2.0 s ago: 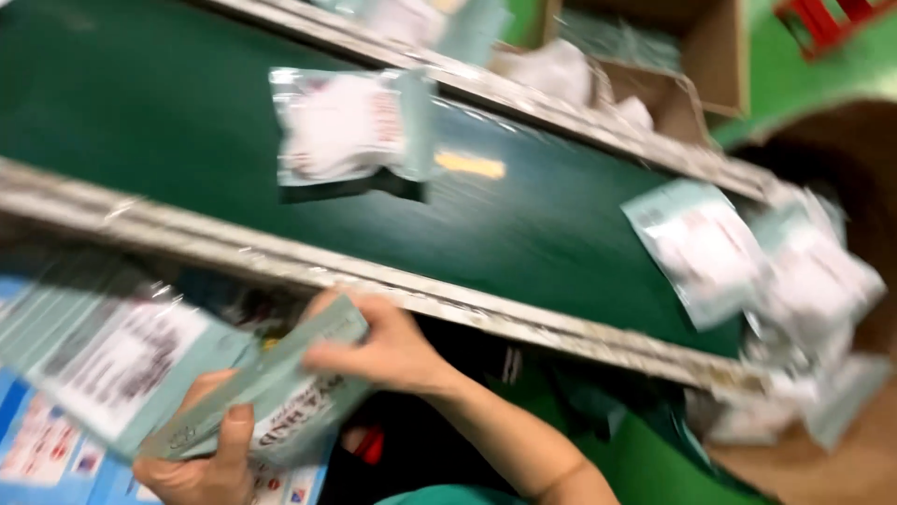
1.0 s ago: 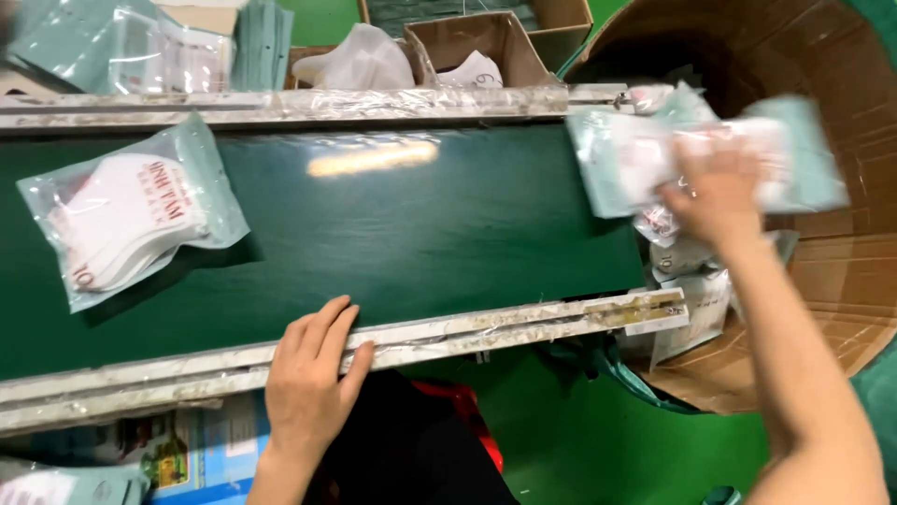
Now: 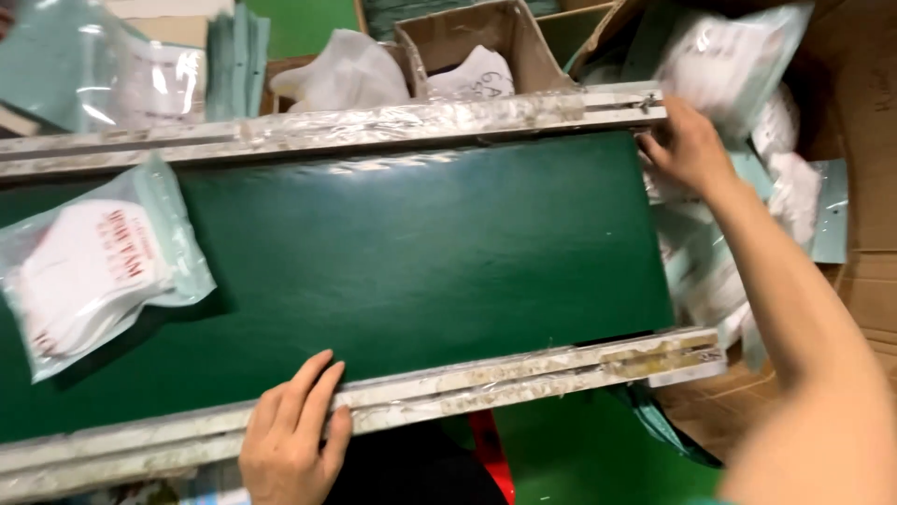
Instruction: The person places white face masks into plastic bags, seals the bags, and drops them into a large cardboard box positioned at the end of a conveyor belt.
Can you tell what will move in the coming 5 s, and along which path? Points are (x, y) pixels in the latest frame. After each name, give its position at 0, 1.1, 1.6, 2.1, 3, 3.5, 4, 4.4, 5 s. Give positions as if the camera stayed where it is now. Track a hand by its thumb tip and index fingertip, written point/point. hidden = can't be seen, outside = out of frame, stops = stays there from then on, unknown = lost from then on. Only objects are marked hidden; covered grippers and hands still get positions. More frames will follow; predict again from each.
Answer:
large round cardboard box: (785, 238) (785, 238) (785, 238) (785, 238) (785, 238) (780, 194) (802, 264) (784, 218) (760, 174)
teal plastic mask bag: (729, 203) (689, 195) (745, 234) (732, 296) (728, 277) stops
left hand: (343, 402)/(336, 369) (340, 404)/(331, 373) (328, 405)/(325, 375) (328, 386)/(329, 359) (342, 393)/(338, 369) (345, 415)/(340, 392) (341, 411)/(338, 388) (342, 413)/(335, 389) (343, 400)/(331, 375)
right hand: (635, 152)/(641, 115) (636, 204)/(643, 137) (615, 185)/(612, 162) (688, 270)/(716, 239) (820, 371)/outside (803, 341)/(768, 352) (726, 398)/(735, 383) (765, 405)/(781, 399) (562, 57)/(585, 66)

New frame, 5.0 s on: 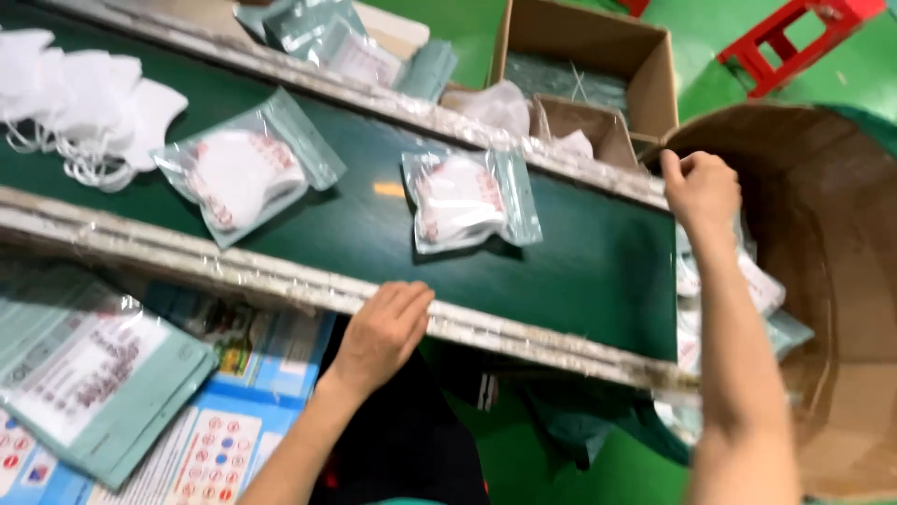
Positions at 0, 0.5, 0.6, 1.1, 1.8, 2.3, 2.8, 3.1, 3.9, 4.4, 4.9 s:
large round cardboard box: (785, 302) (779, 289) (793, 288) (801, 372) (811, 350) hidden hidden hidden (652, 283) stops
teal plastic mask bag: (245, 168) (245, 168) (245, 168) (245, 168) (245, 168) (245, 168) (245, 168) (391, 277) (540, 328) (648, 364) (648, 364)
stack of white face masks: hidden hidden hidden hidden hidden outside outside (103, 303) (243, 303) (166, 299) (275, 310)
left hand: (422, 317)/(425, 294) (415, 319)/(417, 294) (418, 324)/(420, 300) (405, 337)/(413, 320) (377, 348)/(384, 327) (261, 437)/(267, 416) (33, 392)/outside (118, 276)/(109, 269) (309, 341)/(223, 250) (224, 313)/(211, 285) (280, 324)/(288, 298)
right hand: (665, 159)/(677, 174) (712, 98)/(702, 111) (740, 131)/(730, 132) outside outside (231, 304)/(164, 269) (74, 213)/(32, 206) (340, 269)/(317, 226) (290, 317)/(260, 288) (449, 149)/(445, 140) (490, 123)/(493, 116)

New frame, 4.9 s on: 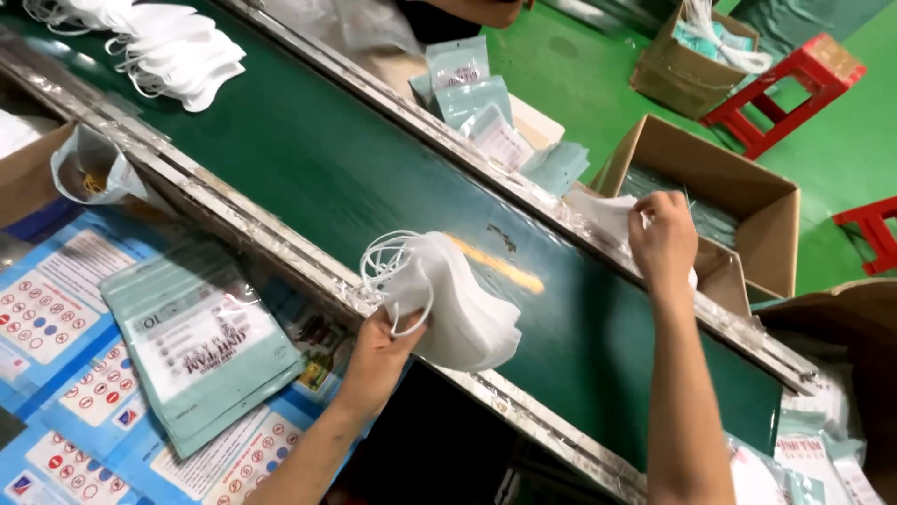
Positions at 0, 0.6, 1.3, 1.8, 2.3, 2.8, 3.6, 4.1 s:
stack of white face masks: (448, 302) (457, 283) (450, 292) (303, 367) (257, 390) (249, 388) (255, 312) hidden
single white face mask: (610, 217) (578, 237) stops
teal plastic mask bag: (210, 355) (210, 355) (210, 355) (212, 346) (175, 365) (198, 304) (250, 307) (241, 441)
left hand: (426, 317)/(433, 299) (453, 317)/(418, 222) (320, 354)/(309, 335) (255, 383)/(258, 375) (240, 379)/(238, 374) (232, 412)/(195, 403) (322, 394)/(333, 386) (280, 442)/(265, 415)
right hand: (630, 217)/(634, 212) (459, 318)/(491, 242) (478, 285)/(485, 259) (357, 338)/(352, 327) (294, 354)/(291, 338) (297, 353)/(302, 327) (335, 351)/(324, 337) (353, 417)/(351, 393)

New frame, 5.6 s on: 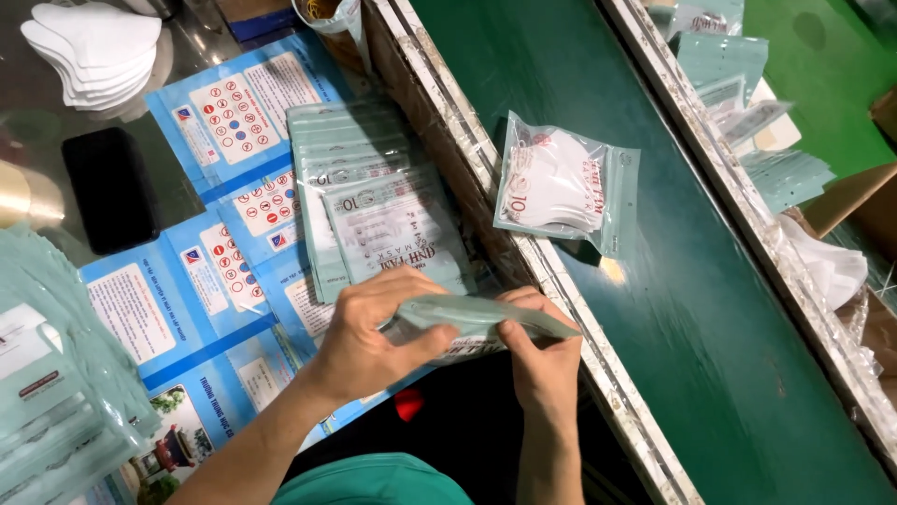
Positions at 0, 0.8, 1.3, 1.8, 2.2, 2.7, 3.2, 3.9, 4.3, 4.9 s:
teal plastic mask bag: (474, 320) (818, 410) (775, 409) stops
stack of white face masks: hidden (529, 40) (529, 40) (451, 112) (612, 217) (616, 237) (622, 267) (624, 266) (662, 246) (416, 304)
teal plastic mask bag: (398, 236) (398, 236) (398, 236) (398, 236) (398, 236) (398, 236) (398, 236) (398, 236) (398, 236) (364, 228)
left hand: (448, 319)/(448, 306) (549, 310)/(552, 238) (583, 394)/(610, 356) (502, 156)/(509, 98) (578, 251)/(606, 153) (584, 268)/(606, 183) (590, 264)/(621, 207) (587, 293)/(621, 189) (524, 280)/(536, 232) (403, 291)/(415, 275)
right hand: (497, 324)/(498, 318) (683, 419)/(719, 404) (541, 178)/(542, 86) (546, 159)/(511, 112) (592, 261)/(682, 188) (597, 270)/(705, 203) (689, 255)/(694, 238) (590, 282)/(663, 222) (660, 257)/(657, 240) (453, 299)/(456, 283)

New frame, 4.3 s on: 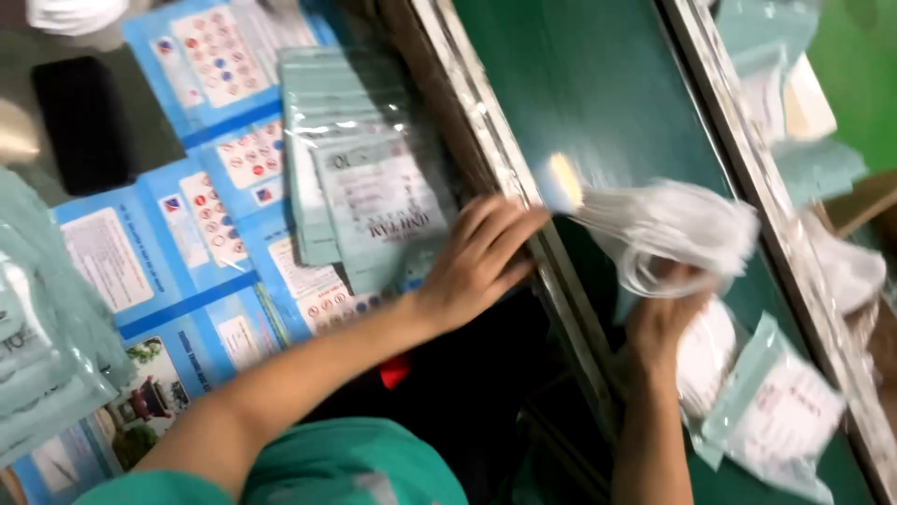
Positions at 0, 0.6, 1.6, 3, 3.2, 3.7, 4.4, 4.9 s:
stack of white face masks: (670, 231) (414, 288) (418, 250) hidden hidden hidden hidden hidden
teal plastic mask bag: (383, 203) (361, 210) (358, 173) (450, 320) (514, 342) (750, 395) stops
stack of white face masks: hidden hidden hidden (844, 90) (844, 90) (844, 90) (526, 193) (651, 314)
left hand: (524, 265)/(536, 215) (403, 274)/(414, 258) (407, 249)/(399, 227) (361, 275)/(364, 270) (475, 316)/(477, 310) (485, 320)/(489, 253) (520, 161)/(533, 124) (598, 339)/(640, 230)
right hand: (667, 243)/(666, 225) (452, 283)/(456, 267) (456, 265)/(459, 240) (560, 318)/(563, 320) (558, 340)/(562, 337) (644, 374)/(705, 341) (570, 216)/(574, 145) (617, 315)/(763, 268)

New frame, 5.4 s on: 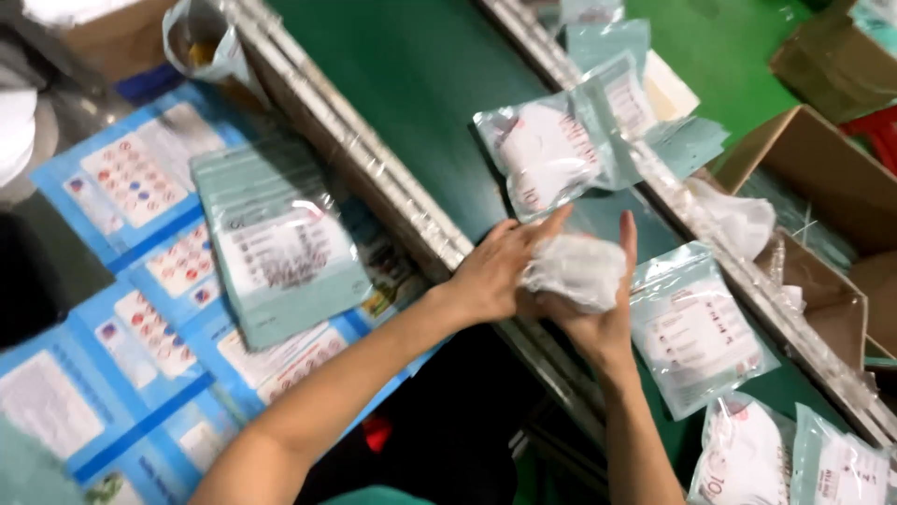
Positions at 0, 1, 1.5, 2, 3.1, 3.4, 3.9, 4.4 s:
stack of white face masks: (575, 269) (294, 309) (307, 318) (307, 296) hidden hidden hidden hidden
teal plastic mask bag: (287, 264) (289, 227) (312, 252) (261, 211) (392, 340) (406, 340) (623, 329) hidden
left hand: (557, 294)/(568, 190) (316, 292)/(318, 273) (351, 317)/(339, 318) (320, 292)/(317, 270) (323, 318)/(327, 313) (360, 317)/(354, 321) (382, 311)/(373, 265) (325, 273)/(313, 234)
right hand: (548, 290)/(581, 238) (362, 286)/(366, 270) (375, 289)/(386, 270) (386, 308)/(382, 290) (462, 289)/(460, 279) (453, 297)/(450, 294) (607, 356)/(621, 344) outside

